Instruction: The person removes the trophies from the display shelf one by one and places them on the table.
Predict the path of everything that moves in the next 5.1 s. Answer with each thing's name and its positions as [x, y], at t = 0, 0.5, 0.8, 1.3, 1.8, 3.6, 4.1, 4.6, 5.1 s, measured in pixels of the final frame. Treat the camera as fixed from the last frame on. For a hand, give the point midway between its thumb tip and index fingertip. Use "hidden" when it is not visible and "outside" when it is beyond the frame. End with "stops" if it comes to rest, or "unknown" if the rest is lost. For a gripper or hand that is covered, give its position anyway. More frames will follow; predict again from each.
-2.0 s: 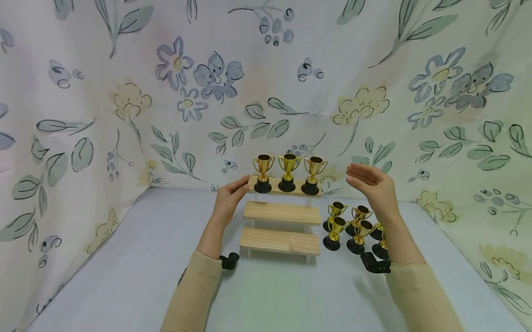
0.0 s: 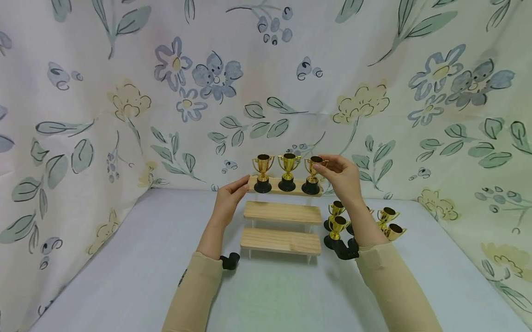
small gold trophy with black base: [313, 175] [320, 177] [325, 179] [335, 189] [341, 204] [340, 243] [338, 249] stops
right hand: [317, 160] [326, 162] [331, 166] [342, 176] [349, 191] [346, 232] [343, 238] stops

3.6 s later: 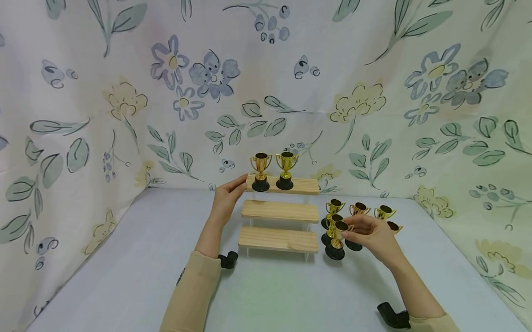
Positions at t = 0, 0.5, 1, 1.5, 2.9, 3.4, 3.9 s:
right hand: [343, 230] [340, 236] [340, 239] [341, 240] [350, 210] [338, 178] [311, 159]

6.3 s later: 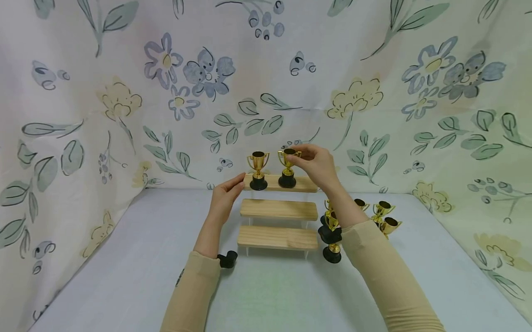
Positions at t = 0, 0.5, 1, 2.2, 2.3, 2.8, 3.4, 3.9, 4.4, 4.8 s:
small yellow-gold trophy with black base: [288, 169] [297, 170] [305, 173] [347, 198] [349, 200] [360, 211] [368, 223] [367, 235] [365, 240] [365, 245]
right hand: [288, 152] [299, 154] [308, 157] [355, 185] [358, 188] [370, 199] [377, 211] [374, 223] [374, 229] [371, 234]

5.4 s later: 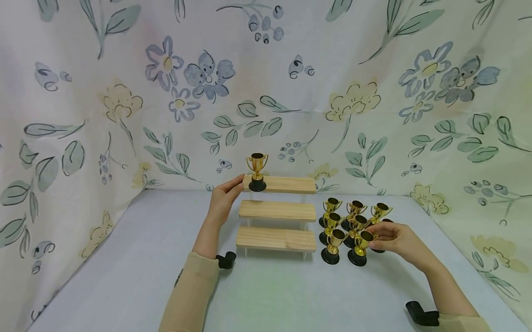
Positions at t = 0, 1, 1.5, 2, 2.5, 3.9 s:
right hand: [368, 238] [370, 235] [365, 216] [335, 176] [296, 157] [255, 157]

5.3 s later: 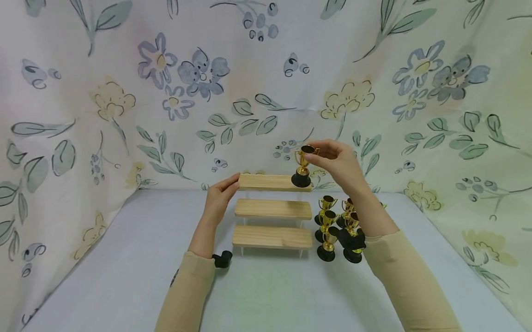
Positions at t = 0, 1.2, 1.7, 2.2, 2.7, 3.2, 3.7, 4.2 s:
small gold trophy with black base: [303, 166] [354, 197] [375, 208] [392, 217] [394, 231] [388, 242] [383, 248] [383, 250]
right hand: [307, 151] [362, 183] [386, 196] [405, 205] [404, 220] [398, 230] [393, 237] [394, 240]

